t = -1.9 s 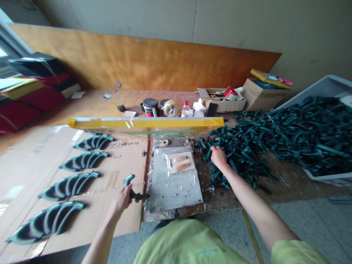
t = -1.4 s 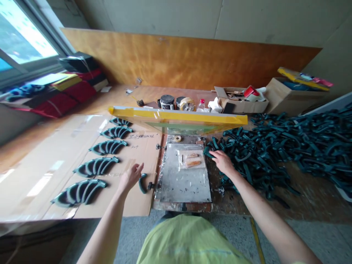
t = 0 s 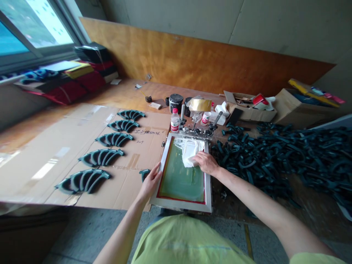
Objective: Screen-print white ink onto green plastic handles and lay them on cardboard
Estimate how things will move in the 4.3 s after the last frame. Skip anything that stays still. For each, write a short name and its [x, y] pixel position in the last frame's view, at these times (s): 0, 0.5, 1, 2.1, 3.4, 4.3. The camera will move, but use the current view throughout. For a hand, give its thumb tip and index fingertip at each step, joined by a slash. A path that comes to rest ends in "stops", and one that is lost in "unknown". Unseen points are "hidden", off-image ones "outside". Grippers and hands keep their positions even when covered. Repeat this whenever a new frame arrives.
screen printing frame with yellow tape: [184, 172] [183, 172] [190, 149] [186, 123] [183, 172] [184, 173]
small squeegee: [195, 158] [195, 160] [197, 130] hidden [197, 142] [195, 143]
left hand: [162, 171]/[159, 164] [162, 171]/[160, 164] [150, 135]/[160, 137] [147, 175]/[141, 186] [162, 171]/[158, 164] [161, 169]/[157, 162]
right hand: [200, 160]/[194, 162] [197, 162]/[193, 162] [214, 138]/[213, 137] [227, 165]/[226, 162] [195, 145]/[194, 142] [194, 147]/[191, 138]

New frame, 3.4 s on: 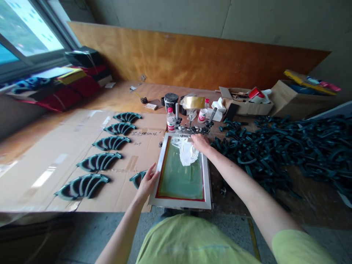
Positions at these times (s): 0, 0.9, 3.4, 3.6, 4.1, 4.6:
screen printing frame with yellow tape: [182, 171] [183, 171] [190, 122] stops
small squeegee: [194, 140] [191, 141] [192, 123] stops
white tissue: hidden hidden [221, 132] [225, 143] [208, 158] [177, 171]
green plastic handle: hidden hidden hidden [180, 175] [182, 179] [181, 182]
right hand: [192, 143]/[191, 140] [191, 145]/[187, 136] [219, 130]/[222, 130] [229, 142]/[230, 141] [211, 158]/[216, 150] [182, 175]/[179, 170]

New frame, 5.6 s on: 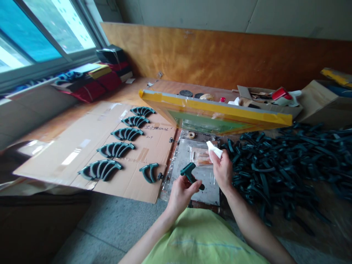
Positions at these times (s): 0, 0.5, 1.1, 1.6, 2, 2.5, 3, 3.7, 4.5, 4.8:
screen printing frame with yellow tape: [207, 115] [207, 115] [207, 115] [207, 115] [207, 115] [207, 115] [207, 115] [207, 115] [191, 168] [190, 168]
small squeegee: [206, 120] [206, 120] [206, 120] [206, 120] [206, 120] [206, 120] [206, 120] [205, 128] [203, 136] [205, 141]
white tissue: [215, 150] [202, 155] [212, 154] [231, 148] [225, 131] hidden hidden hidden hidden hidden
green plastic handle: [190, 175] [193, 178] [193, 175] [204, 175] [211, 174] [231, 173] hidden hidden hidden hidden
green plastic handle: hidden hidden hidden hidden hidden [230, 145] [216, 154] [201, 156] hidden hidden
left hand: [202, 181]/[198, 182] [203, 183]/[198, 184] [206, 183]/[200, 183] [215, 183]/[207, 184] [219, 175]/[213, 182] [241, 174]/[232, 176] [230, 184]/[224, 183] [154, 125]/[160, 122] [166, 169]/[164, 162] [166, 169]/[166, 164]
right hand: [208, 153]/[210, 157] [202, 158]/[207, 167] [209, 157]/[213, 166] [228, 148]/[231, 153] [230, 134]/[229, 131] [232, 147]/[232, 148] [222, 157]/[218, 153] [191, 167]/[189, 156] [203, 141]/[202, 136] [206, 142]/[206, 141]

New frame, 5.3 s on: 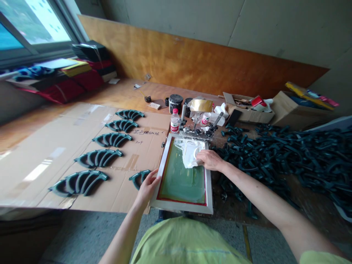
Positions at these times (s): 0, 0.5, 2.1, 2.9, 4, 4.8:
screen printing frame with yellow tape: [184, 172] [184, 174] [174, 119] [185, 169] [185, 173] [203, 124]
small squeegee: [199, 158] [194, 146] hidden [194, 134] [196, 161] hidden
green plastic handle: hidden hidden [248, 184] hidden hidden [196, 160]
left hand: [161, 176]/[159, 171] [161, 175]/[158, 169] [136, 184]/[132, 194] [152, 160]/[157, 158] [161, 174]/[158, 168] [160, 133]/[166, 134]
right hand: [201, 160]/[198, 163] [194, 151]/[191, 144] [242, 186]/[242, 180] [214, 150]/[210, 146] [198, 161]/[193, 161] [198, 162]/[199, 158]

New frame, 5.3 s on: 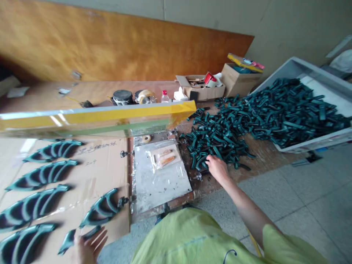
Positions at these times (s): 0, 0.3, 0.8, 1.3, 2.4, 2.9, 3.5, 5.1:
screen printing frame with yellow tape: [115, 122] [115, 122] [115, 122] [136, 168] [151, 175] [140, 171] [128, 124] [128, 124]
small squeegee: hidden hidden hidden [147, 129] [160, 159] [152, 124] stops
green plastic handle: [76, 238] hidden hidden hidden [77, 236] [77, 236] [77, 236] [80, 228]
green plastic handle: hidden [223, 170] [161, 159] hidden hidden hidden [160, 158] [73, 244]
right hand: [206, 165]/[205, 163] [225, 169]/[225, 159] [169, 158]/[164, 158] unknown

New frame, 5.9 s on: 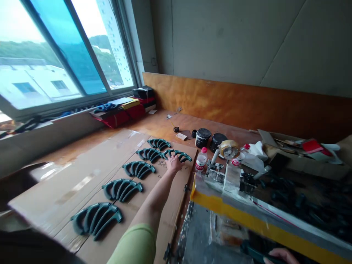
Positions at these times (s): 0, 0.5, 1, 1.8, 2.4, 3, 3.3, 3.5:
screen printing frame with yellow tape: [269, 216] [269, 216] [269, 216] outside [214, 251] [216, 260] outside [253, 222]
small squeegee: [233, 177] [233, 177] [233, 177] [233, 177] [230, 226] [238, 226] [237, 199] [243, 190]
green plastic handle: hidden hidden [231, 236] hidden hidden hidden hidden [244, 257]
left hand: [184, 163]/[178, 159] [186, 154]/[181, 150] [175, 184]/[173, 180] [183, 221]/[186, 216] [182, 233]/[180, 218] [184, 236]/[179, 218] [185, 227]/[185, 216] [189, 184]/[194, 186]

